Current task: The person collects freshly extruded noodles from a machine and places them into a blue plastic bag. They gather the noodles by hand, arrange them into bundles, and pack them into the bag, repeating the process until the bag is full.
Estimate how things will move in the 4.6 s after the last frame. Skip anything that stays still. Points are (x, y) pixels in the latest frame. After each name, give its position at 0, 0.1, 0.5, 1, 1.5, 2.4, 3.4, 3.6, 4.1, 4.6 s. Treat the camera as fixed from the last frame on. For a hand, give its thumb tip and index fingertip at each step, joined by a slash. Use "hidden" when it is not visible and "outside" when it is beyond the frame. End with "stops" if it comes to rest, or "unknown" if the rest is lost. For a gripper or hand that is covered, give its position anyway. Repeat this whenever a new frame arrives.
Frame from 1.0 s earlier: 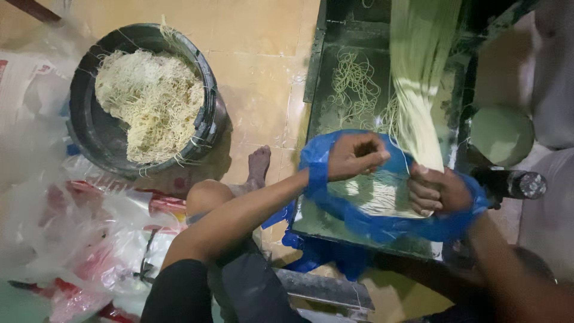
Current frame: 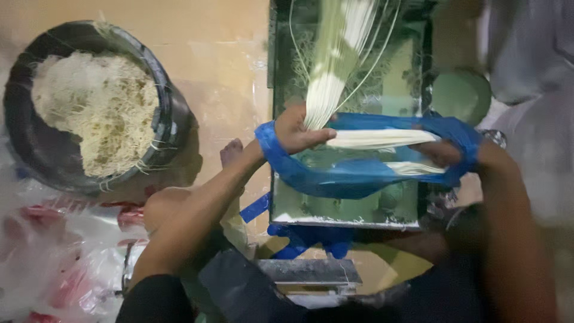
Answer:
blue plastic bag: (363, 166) (360, 164) (350, 162) (346, 169) (337, 162) (355, 166) (343, 170) (343, 162) (358, 155) (351, 159)
bundle of long fresh noodles: (321, 103) (321, 106) (316, 102) (322, 110) (383, 131) (385, 112) (327, 116) (295, 106) (322, 99) (310, 96)
left hand: (328, 135)/(328, 123) (328, 133)/(322, 129) (307, 148)/(311, 130) (324, 144)/(318, 144) (341, 248)/(337, 232) (339, 167)/(334, 156) (331, 107)/(348, 107) (287, 62)/(288, 59) (315, 133)/(323, 113) (298, 140)/(298, 129)
right hand: (413, 147)/(408, 136) (410, 143)/(404, 130) (390, 153)/(366, 141) (364, 148)/(356, 135) (439, 94)/(364, 93) (379, 162)/(382, 169) (327, 236)/(335, 238) (354, 213)/(359, 213) (408, 143)/(402, 125) (430, 167)/(369, 161)

